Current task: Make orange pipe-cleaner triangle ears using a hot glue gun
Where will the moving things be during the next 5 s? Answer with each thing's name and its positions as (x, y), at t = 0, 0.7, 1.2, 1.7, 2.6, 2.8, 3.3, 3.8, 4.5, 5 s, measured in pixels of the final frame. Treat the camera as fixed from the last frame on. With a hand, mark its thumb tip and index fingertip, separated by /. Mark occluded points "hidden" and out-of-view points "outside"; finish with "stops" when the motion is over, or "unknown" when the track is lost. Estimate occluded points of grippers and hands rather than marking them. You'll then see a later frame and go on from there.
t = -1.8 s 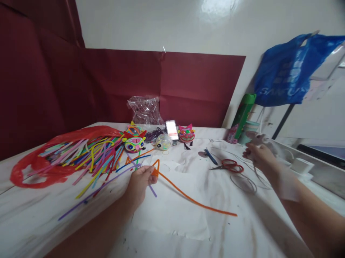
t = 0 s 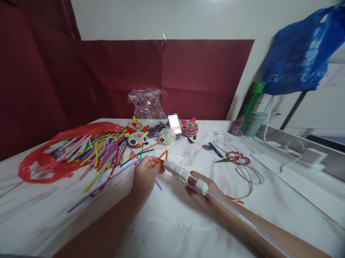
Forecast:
white hot glue gun: (184, 176) (185, 176) (186, 176) (186, 176) (199, 159) stops
orange pipe-cleaner triangle: (162, 158) (163, 157) (164, 157) (164, 157) (158, 158) (156, 157) (149, 149) (145, 146) (143, 148) (145, 150)
long orange pipe cleaner: (229, 198) (230, 197) (230, 197) (230, 197) (193, 184) (198, 186) (203, 192) (198, 186) (152, 185) (174, 137)
left hand: (162, 163)/(159, 161) (162, 162)/(160, 160) (163, 162)/(160, 160) (162, 162)/(160, 160) (158, 161)/(154, 159) (155, 158)/(151, 157) (150, 154)/(146, 152) (146, 152)/(142, 150) (144, 151)/(140, 150) (146, 153)/(143, 152)
right hand: (189, 187)/(193, 190) (190, 188)/(194, 190) (190, 187)/(192, 189) (189, 186)/(191, 189) (198, 170)/(197, 169) (205, 164)/(203, 163) (203, 161)/(197, 160) (164, 149)/(163, 152) (155, 186)/(159, 191) (168, 114)/(165, 116)

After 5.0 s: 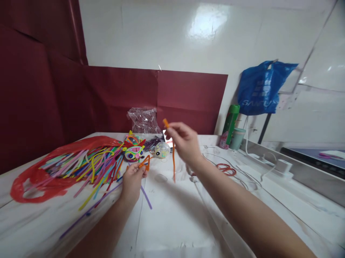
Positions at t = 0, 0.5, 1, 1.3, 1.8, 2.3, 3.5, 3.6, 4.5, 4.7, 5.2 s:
orange pipe-cleaner triangle: (146, 163) (165, 174) (169, 176) (169, 177) (170, 177) stops
long orange pipe cleaner: (174, 152) (217, 202) (167, 181) (167, 181) (168, 184) stops
left hand: (147, 166)/(144, 166) (165, 177)/(162, 177) (167, 181)/(165, 180) (167, 181)/(165, 181) (167, 180)/(166, 183) (163, 177)/(163, 181) (162, 175)/(168, 182) (162, 175)/(165, 181) (170, 183)/(168, 186) (170, 185)/(169, 185) (165, 178)/(165, 183)
right hand: (169, 134)/(166, 135) (173, 180)/(171, 184) (172, 184)/(171, 189) (172, 184)/(171, 188) (173, 185)/(173, 190) (172, 183)/(172, 187) (175, 188)/(174, 188) stops

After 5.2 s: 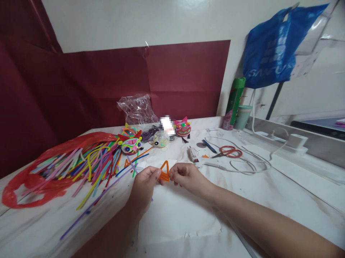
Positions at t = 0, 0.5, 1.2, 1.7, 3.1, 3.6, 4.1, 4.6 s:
orange pipe-cleaner triangle: (164, 171) (167, 171) (171, 166) (168, 168) (162, 175) (160, 171) (170, 179) (172, 179)
long orange pipe cleaner: (164, 177) (166, 176) (169, 170) (166, 173) (203, 164) (174, 154) (159, 150) (165, 153)
left hand: (161, 170)/(162, 176) (155, 166)/(156, 168) (153, 168)/(153, 173) (169, 176)/(168, 177) (166, 182)/(167, 183) (164, 176)/(163, 177) (171, 186)/(169, 188) (173, 187)/(168, 185)
right hand: (173, 178)/(171, 179) (174, 178)/(174, 179) (176, 171)/(177, 173) (175, 176)/(174, 177) (175, 177)/(173, 182) (173, 167)/(177, 176) (169, 180)/(170, 177) (170, 179)/(170, 176)

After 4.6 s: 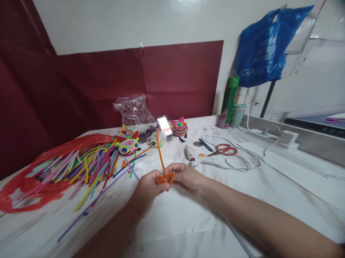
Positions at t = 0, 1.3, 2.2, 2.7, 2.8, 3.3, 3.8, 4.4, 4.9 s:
orange pipe-cleaner triangle: (167, 178) (159, 172) (162, 169) (163, 170) (163, 170) (163, 171) (163, 170) (163, 171) (171, 189)
long orange pipe cleaner: (160, 153) (138, 168) (141, 165) (143, 161) (140, 156) (135, 161) (143, 161) (143, 162) (157, 143)
left hand: (169, 186)/(164, 184) (165, 178)/(161, 176) (165, 174)/(164, 172) (163, 173)/(162, 175) (162, 173)/(162, 175) (162, 172)/(161, 173) (162, 174)/(160, 174) (160, 172)/(158, 177) (168, 187)/(167, 191)

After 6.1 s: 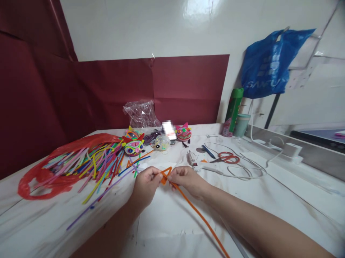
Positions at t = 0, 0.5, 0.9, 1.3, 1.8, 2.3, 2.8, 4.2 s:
orange pipe-cleaner triangle: (166, 176) (168, 173) (167, 176) (167, 173) (166, 173) (164, 173) (163, 172) (170, 186)
long orange pipe cleaner: (197, 211) (204, 210) (204, 212) (202, 210) (199, 211) (189, 214) (192, 214) (164, 155)
left hand: (163, 176)/(162, 179) (164, 176)/(166, 176) (163, 174)/(164, 179) (161, 169)/(165, 174) (168, 176)/(165, 179) (164, 174)/(162, 177) (165, 176)/(165, 177) (171, 194)/(171, 194)
right hand: (166, 179)/(171, 183) (169, 178)/(173, 177) (170, 180)/(172, 181) (169, 177)/(173, 180) (170, 179)/(171, 181) (169, 182)/(168, 182) (169, 182)/(170, 184) (170, 179)/(171, 175)

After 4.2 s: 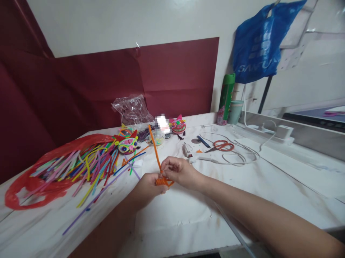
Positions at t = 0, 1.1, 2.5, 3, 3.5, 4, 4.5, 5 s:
orange pipe-cleaner triangle: (164, 181) (156, 169) (158, 170) (158, 171) (161, 169) (161, 171) (166, 183) (155, 172)
long orange pipe cleaner: (156, 150) (135, 154) (135, 152) (136, 151) (137, 151) (139, 151) (161, 148) (188, 197)
left hand: (165, 189)/(165, 189) (159, 172)/(159, 170) (162, 172)/(160, 170) (155, 167)/(155, 172) (159, 171)/(159, 171) (157, 169)/(157, 174) (162, 182)/(164, 186) (152, 169)/(153, 174)
right hand: (162, 175)/(163, 171) (163, 174)/(158, 175) (165, 172)/(163, 178) (164, 173)/(161, 177) (164, 170)/(165, 177) (163, 173)/(165, 180) (164, 171)/(165, 173) (165, 174)/(159, 176)

